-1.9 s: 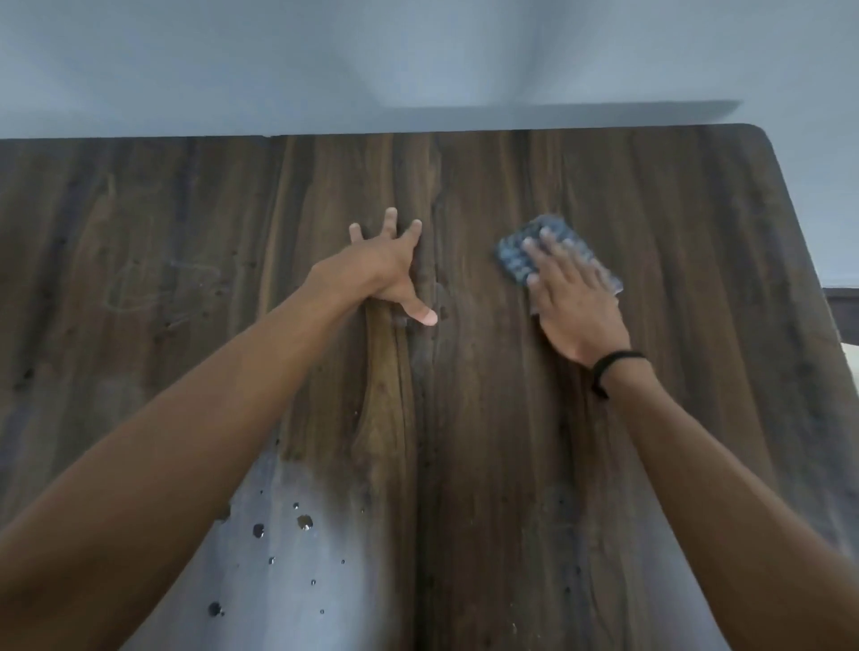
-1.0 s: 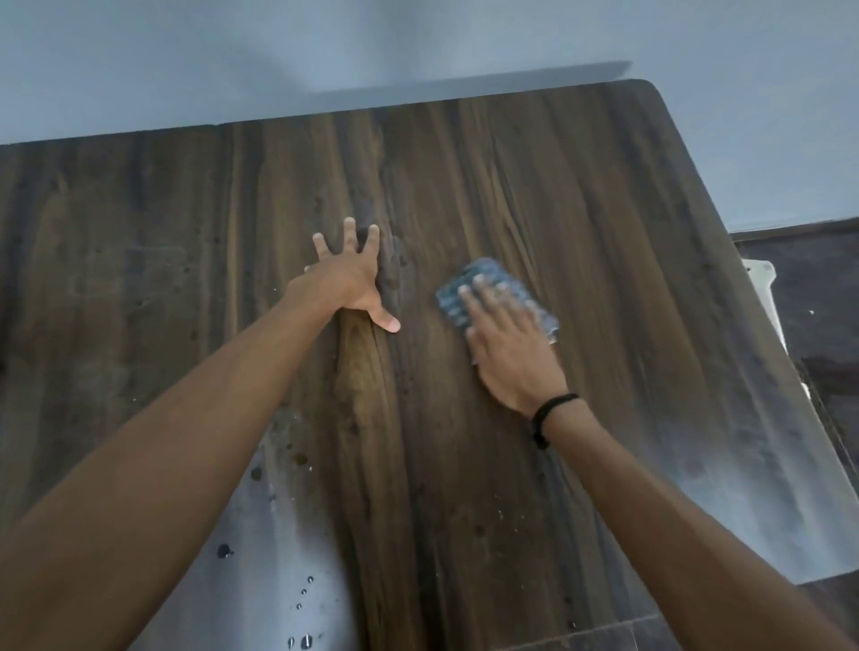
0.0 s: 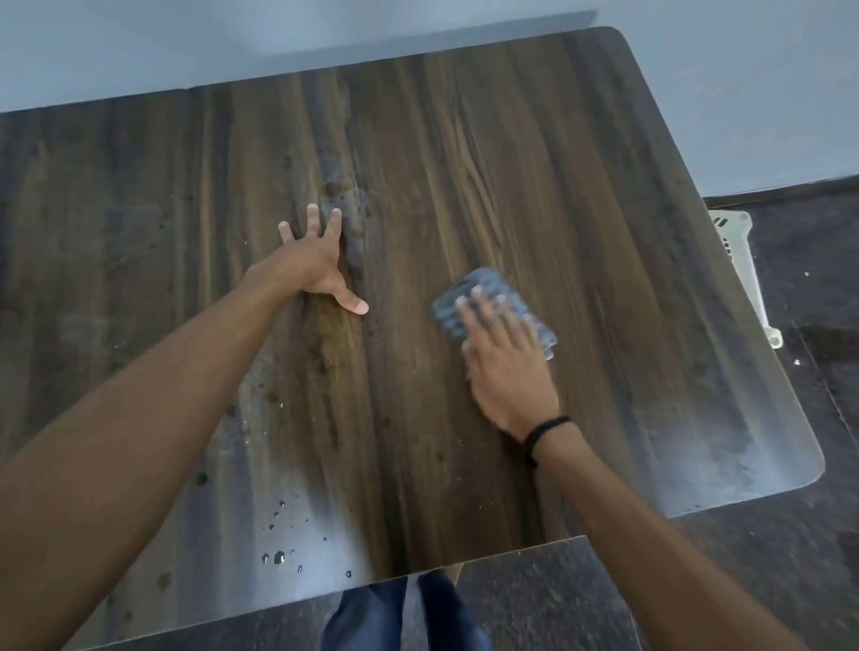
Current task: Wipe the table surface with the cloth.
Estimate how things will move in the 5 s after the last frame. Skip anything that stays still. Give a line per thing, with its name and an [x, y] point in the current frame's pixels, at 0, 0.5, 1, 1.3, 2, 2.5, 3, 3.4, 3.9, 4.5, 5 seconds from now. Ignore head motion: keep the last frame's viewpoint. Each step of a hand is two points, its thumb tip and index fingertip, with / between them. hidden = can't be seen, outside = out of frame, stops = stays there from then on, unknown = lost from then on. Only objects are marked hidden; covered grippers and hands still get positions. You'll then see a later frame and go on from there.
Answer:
blue checkered cloth: [491, 314] [530, 339] [539, 385] [566, 418] [569, 482] [472, 503] [432, 470] [467, 356] [454, 282] [384, 248] [393, 183]
left hand: [368, 314]/[335, 211] [390, 367]/[358, 255] [390, 363]/[356, 255] [392, 364]/[357, 256] [394, 364]/[357, 256] [370, 351]/[333, 243] [344, 357]/[317, 247] [318, 303]/[290, 199] [318, 304]/[299, 203] [315, 286]/[298, 193] [285, 212]/[266, 123]
right hand: [473, 343]/[468, 302] [512, 363]/[508, 322] [521, 411]/[516, 365] [542, 441]/[545, 394] [556, 518]/[547, 468] [465, 536]/[448, 490] [420, 507]/[400, 461] [443, 383]/[442, 339] [430, 302]/[431, 263] [369, 274]/[358, 240] [374, 209]/[369, 178]

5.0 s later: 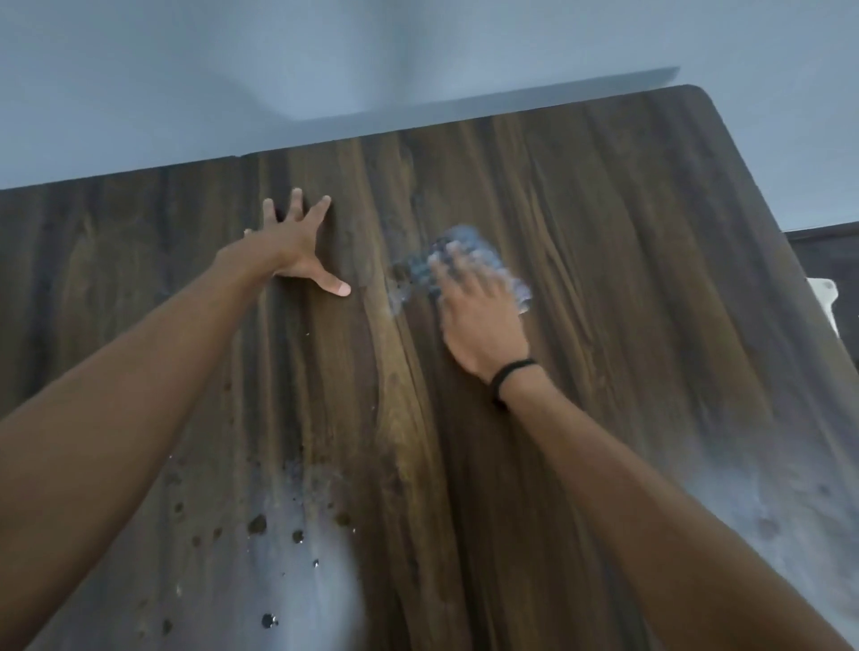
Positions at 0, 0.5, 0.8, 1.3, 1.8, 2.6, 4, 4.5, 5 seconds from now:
blue checkered cloth: [468, 270] [485, 218] [444, 196] [458, 157] [447, 144] [445, 146] [470, 156] [406, 160] [434, 240]
left hand: [348, 298]/[328, 198] [344, 275]/[330, 178] [343, 277]/[332, 179] [343, 275]/[330, 177] [342, 276]/[330, 177] [342, 275]/[330, 174] [345, 275]/[332, 172] [343, 275]/[331, 173] [342, 273]/[319, 180]
right hand: [448, 299]/[440, 261] [455, 233]/[456, 199] [427, 217]/[421, 182] [436, 170]/[437, 137] [427, 157]/[425, 124] [431, 160]/[424, 126] [456, 172]/[446, 140] [398, 173]/[389, 139] [413, 265]/[403, 229]

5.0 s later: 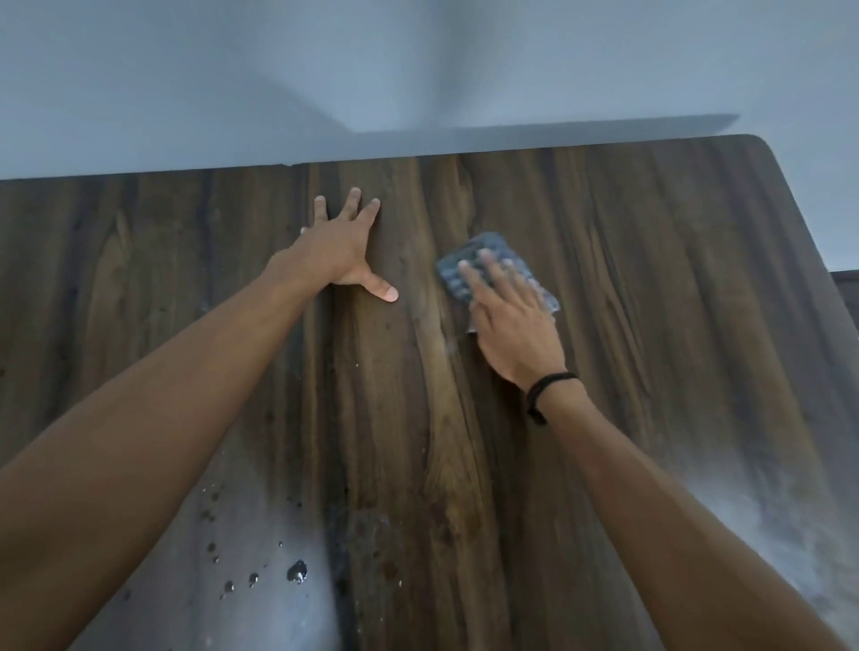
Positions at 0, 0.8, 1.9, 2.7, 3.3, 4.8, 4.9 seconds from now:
blue checkered cloth: [494, 278] [462, 206] [459, 337] [497, 384] [497, 433] outside outside
left hand: [392, 302]/[373, 200] [361, 348]/[354, 235] [370, 391]/[357, 275] [371, 435]/[355, 309] [367, 462]/[354, 332] [383, 545]/[374, 398] [382, 544]/[374, 397]
right hand: [470, 302]/[461, 263] [446, 219]/[440, 181] [458, 358]/[442, 314] [482, 408]/[470, 359] [482, 460]/[473, 407] outside/[556, 650] outside

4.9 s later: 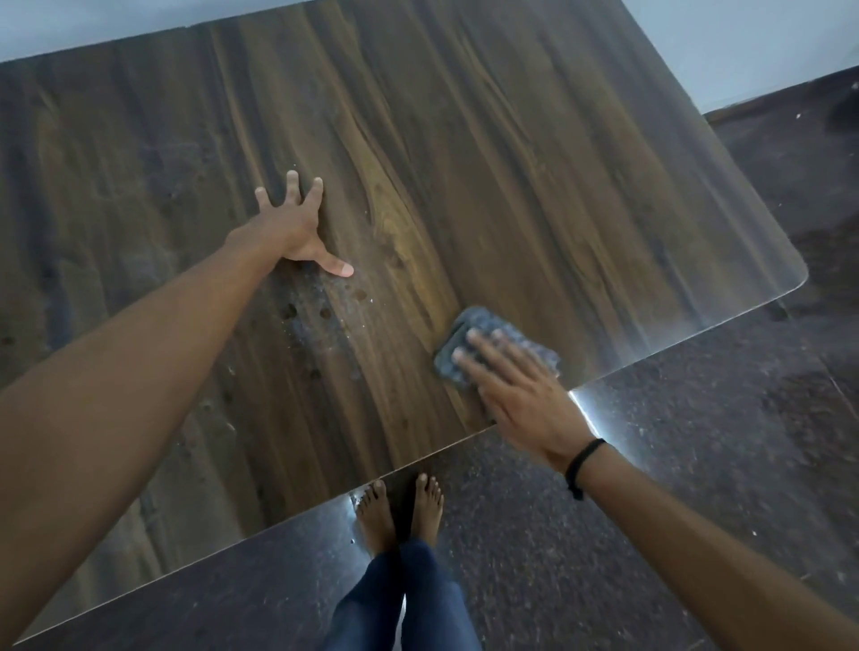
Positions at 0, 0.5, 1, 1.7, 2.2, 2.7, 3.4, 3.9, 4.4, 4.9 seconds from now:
blue checkered cloth: [491, 350] [486, 389] [446, 383] [407, 296] [375, 262] [363, 192] [366, 112] [347, 77] [328, 50] [300, 14]
left hand: [352, 280]/[317, 181] [354, 280]/[317, 182] [305, 252]/[265, 162] [293, 240]/[258, 149] [296, 240]/[262, 151] [293, 241]/[262, 147] [268, 196]/[234, 113] [238, 118]/[202, 33] [247, 130]/[212, 50] [247, 128]/[210, 46]
right hand: [492, 377]/[472, 338] [482, 424]/[459, 387] [440, 419]/[417, 380] [399, 327]/[377, 293] [367, 292]/[341, 260] [345, 215]/[328, 184] [349, 134]/[334, 107] [328, 97]/[316, 70] [309, 68]/[297, 39] [278, 26]/outside

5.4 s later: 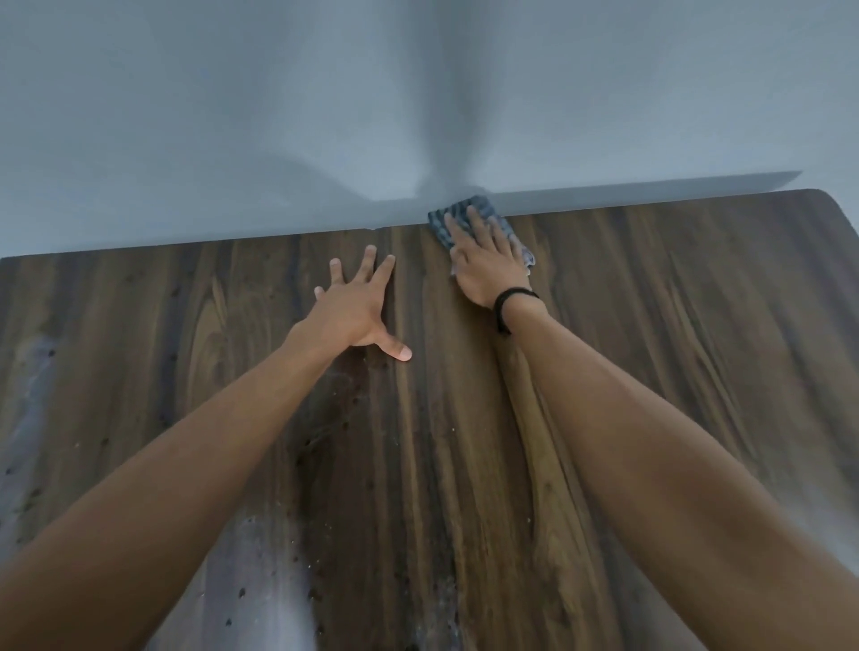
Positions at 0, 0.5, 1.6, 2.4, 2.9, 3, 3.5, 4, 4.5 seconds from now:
blue checkered cloth: [479, 235] [483, 242] [443, 243] [477, 294] [472, 297] [446, 310] [431, 255] [424, 241] [472, 330]
left hand: [406, 360]/[388, 256] [405, 361]/[385, 256] [392, 346]/[361, 248] [389, 355]/[354, 264] [363, 354]/[331, 263] [352, 353]/[324, 259] stops
right hand: [455, 250]/[450, 214] [457, 261]/[449, 224] [427, 258]/[418, 222] [454, 313]/[442, 276] [446, 314]/[439, 276] [431, 325]/[419, 288] [415, 270]/[403, 234] [402, 258]/[390, 223] [444, 351]/[438, 309]

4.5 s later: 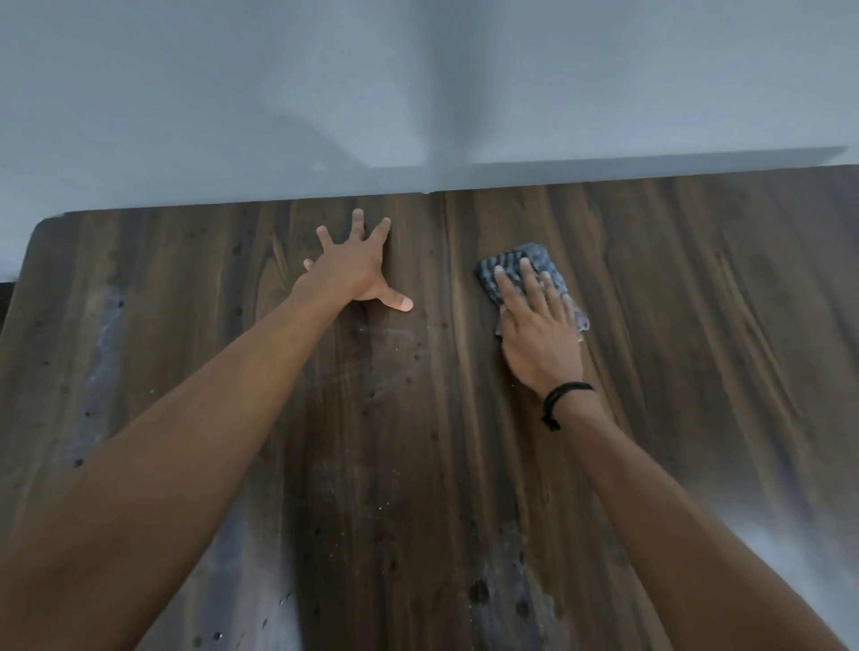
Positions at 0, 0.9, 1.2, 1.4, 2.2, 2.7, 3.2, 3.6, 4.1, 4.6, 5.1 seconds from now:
blue checkered cloth: [532, 290] [530, 363] [536, 387] [525, 414] [534, 473] [541, 469] [566, 511] [600, 561] [615, 643] outside outside
left hand: [410, 310]/[386, 220] [424, 390]/[405, 282] [411, 423]/[393, 308] [411, 425]/[394, 307] [410, 423]/[387, 310] [432, 461]/[397, 337] [427, 454]/[396, 339] [428, 453]/[394, 337] [444, 557]/[415, 413] stops
right hand: [503, 310]/[498, 270] [509, 385]/[496, 341] [512, 406]/[503, 361] [505, 436]/[490, 389] [515, 502]/[500, 450] [510, 497]/[521, 440] [535, 539]/[527, 483] [568, 588]/[556, 533] outside/[570, 608] outside outside

